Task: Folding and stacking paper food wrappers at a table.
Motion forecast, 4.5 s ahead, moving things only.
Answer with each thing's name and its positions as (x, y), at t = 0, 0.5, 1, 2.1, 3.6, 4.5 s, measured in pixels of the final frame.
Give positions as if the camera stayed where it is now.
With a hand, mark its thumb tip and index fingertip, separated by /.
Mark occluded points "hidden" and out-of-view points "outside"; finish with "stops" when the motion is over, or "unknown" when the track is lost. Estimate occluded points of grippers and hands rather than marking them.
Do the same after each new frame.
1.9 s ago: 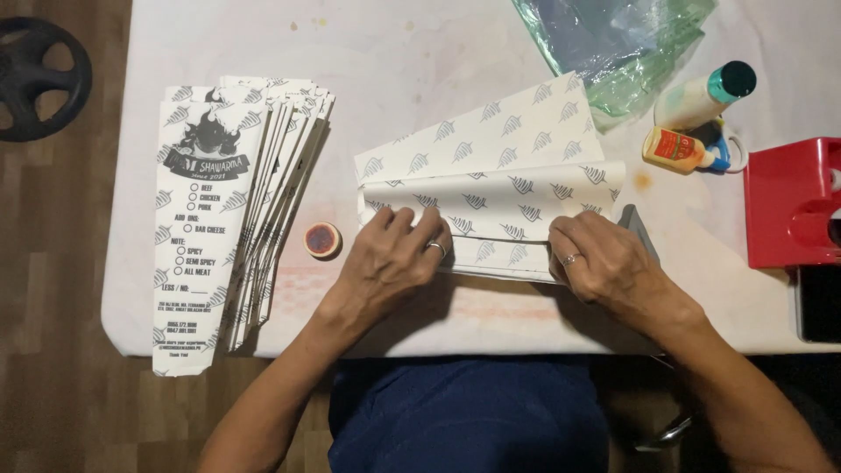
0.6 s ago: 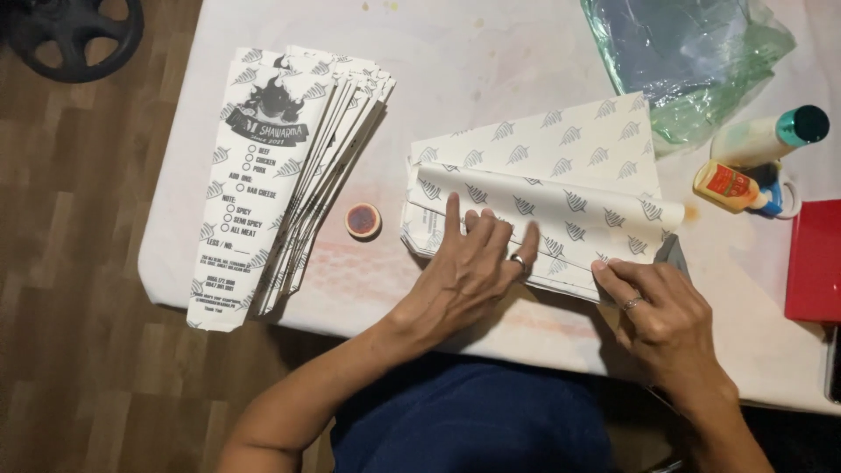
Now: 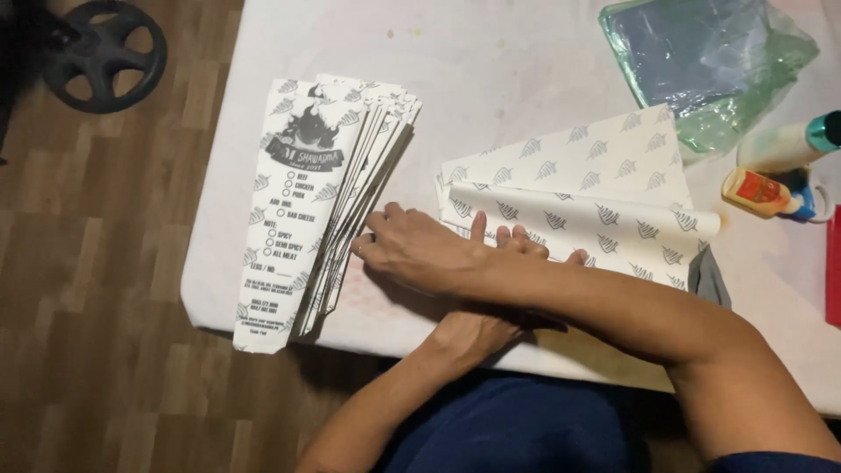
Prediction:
printed paper shawarma wrapper: (578, 230) (557, 229) (562, 227) (570, 225) (574, 213) (300, 195)
printed paper shawarma wrapper: (585, 158) (585, 158) (585, 158) (585, 158) (585, 158) (573, 205)
small round cap with red inside: hidden hidden hidden hidden (717, 229) (748, 226)
left hand: (528, 295)/(533, 290) (523, 294)/(573, 266) (510, 289)/(578, 253) (531, 277)/(590, 248) (557, 226)/(585, 214) (338, 254)/(282, 212)
right hand: (389, 253)/(380, 245) (543, 230)/(526, 205) (563, 214)/(548, 189) (646, 211)/(643, 197) (716, 230)/(715, 216) (603, 289)/(610, 273)

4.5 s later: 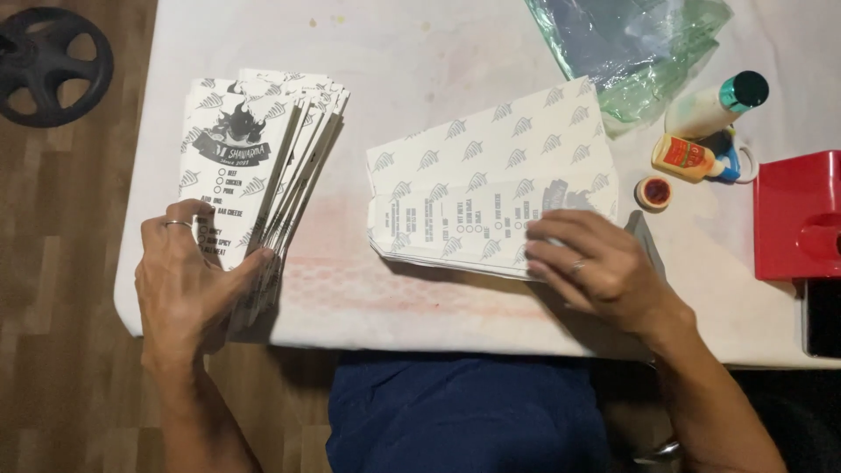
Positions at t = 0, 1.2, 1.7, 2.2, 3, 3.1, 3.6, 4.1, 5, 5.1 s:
left hand: (267, 251)/(204, 214) (455, 253)/(451, 245) (456, 256)/(450, 242) (459, 250)/(451, 244) (461, 239)/(448, 240) (460, 240)/(448, 243) (452, 254)/(446, 247) stops
right hand: (526, 265)/(529, 249) (514, 259)/(513, 256) (512, 259)/(514, 254) (506, 264)/(511, 252) (483, 260)/(489, 254) (487, 253)/(486, 252) (484, 261)/(490, 253) (492, 259)/(494, 250) stops

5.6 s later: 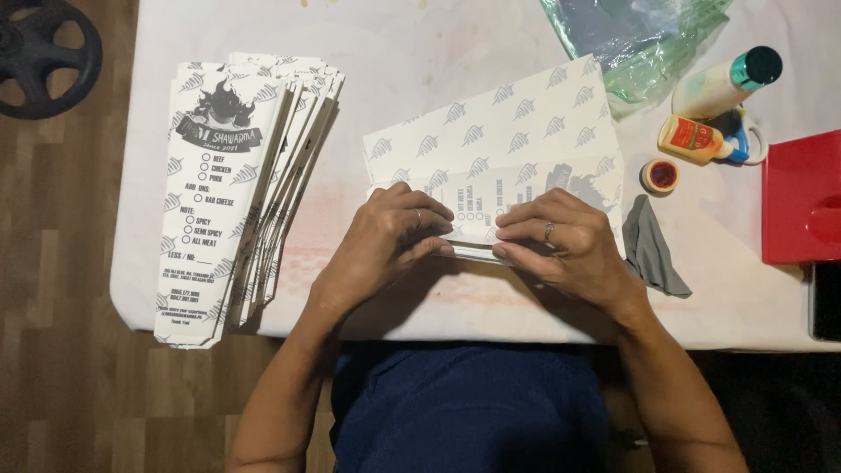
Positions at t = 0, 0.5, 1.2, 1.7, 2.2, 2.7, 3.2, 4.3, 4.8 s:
left hand: (459, 249)/(449, 233) (455, 245)/(450, 234) (460, 241)/(449, 235) (458, 238)/(450, 233) (457, 237)/(451, 233) (454, 231)/(448, 230) (452, 236)/(446, 233) stops

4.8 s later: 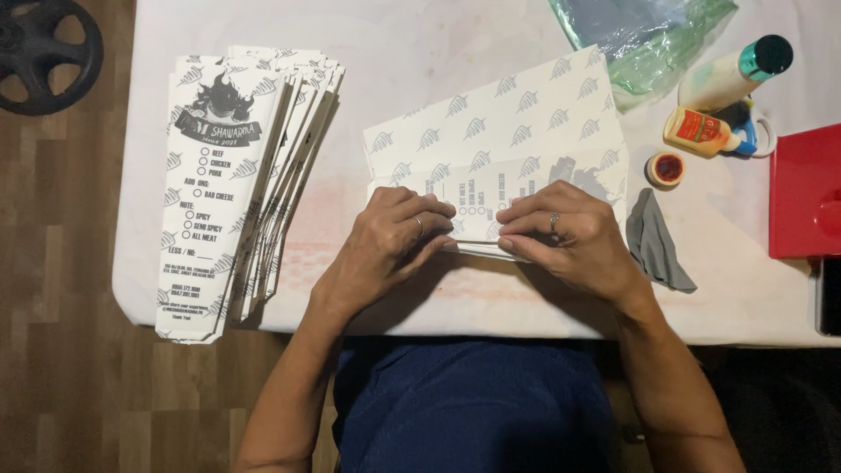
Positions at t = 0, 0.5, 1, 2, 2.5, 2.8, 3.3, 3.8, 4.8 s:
right hand: (503, 239)/(504, 234) (503, 239)/(503, 235) (502, 238)/(502, 234) (495, 245)/(499, 236) (496, 239)/(498, 236) (497, 237)/(498, 234) (498, 239)/(498, 236) (498, 234)/(501, 234) (476, 238)/(476, 236)

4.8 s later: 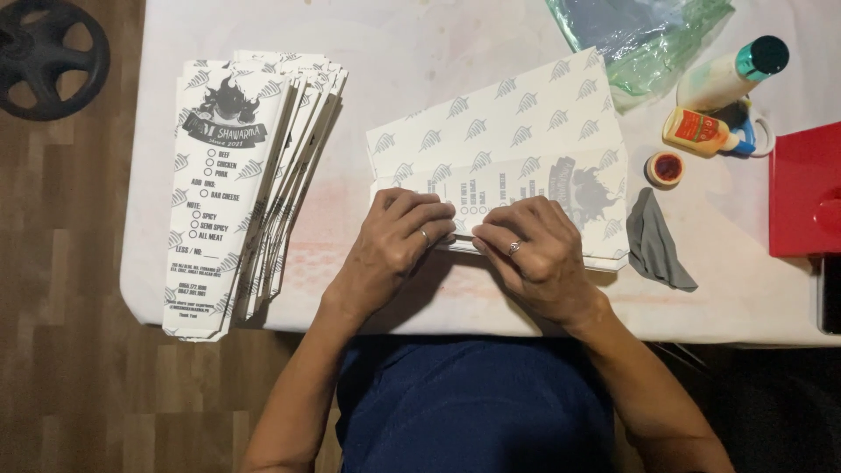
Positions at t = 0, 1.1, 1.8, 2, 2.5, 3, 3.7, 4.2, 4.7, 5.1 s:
left hand: (453, 229)/(454, 226) (401, 215)/(383, 221) (403, 213)/(385, 222) (404, 214)/(383, 222) (424, 227)/(428, 224) (447, 268)/(460, 225) (471, 302)/(487, 232) stops
right hand: (477, 236)/(477, 235) (481, 225)/(478, 220) (483, 228)/(477, 217) (483, 227)/(477, 217) (486, 226)/(482, 216) (519, 229)/(519, 221) (546, 232)/(553, 231) (555, 231)/(574, 232) (610, 224)/(620, 232) (640, 168)/(669, 163)

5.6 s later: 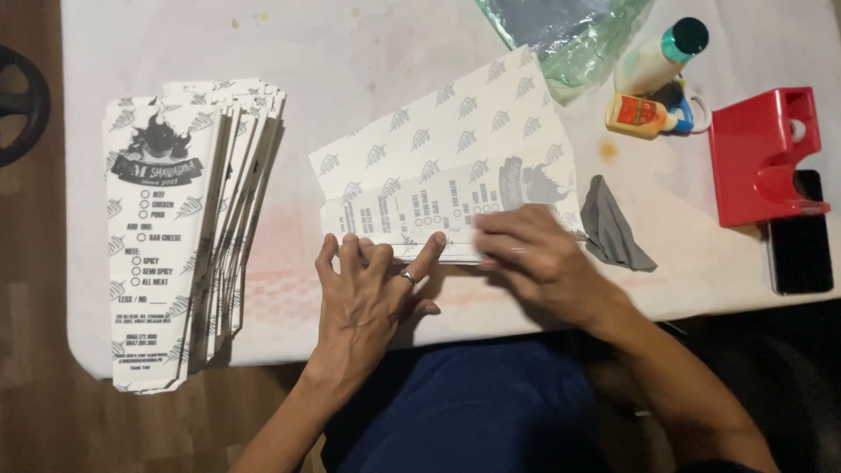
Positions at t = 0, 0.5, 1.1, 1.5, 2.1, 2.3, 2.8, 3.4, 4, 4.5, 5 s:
printed paper shawarma wrapper: (455, 166) (450, 167) (443, 171) (437, 172) (440, 170) (433, 177) (433, 181) (440, 177) (440, 154) (444, 152) (431, 171)
small round cap with red inside: (484, 244) (461, 243) (415, 244) (443, 241) (405, 239) (407, 241) (406, 237) (341, 239) (286, 242) stops
left hand: (435, 307)/(437, 238) (438, 300)/(439, 237) (445, 301)/(402, 224) (435, 288)/(398, 225) (438, 249)/(411, 222) (420, 241)/(407, 226) (421, 241)/(407, 230) (300, 255)/(289, 232) (445, 275)/(439, 252) (462, 264)/(434, 224) (455, 262)/(429, 222)
right hand: (481, 270)/(476, 243) (459, 266)/(456, 238) (403, 257)/(406, 209) (429, 263)/(431, 205) (452, 258)/(450, 240) (452, 254)/(450, 245) (455, 257)/(449, 244) (449, 243)/(453, 244) (445, 222)/(453, 223) (433, 73)/(432, 69) (441, 187)/(444, 192)

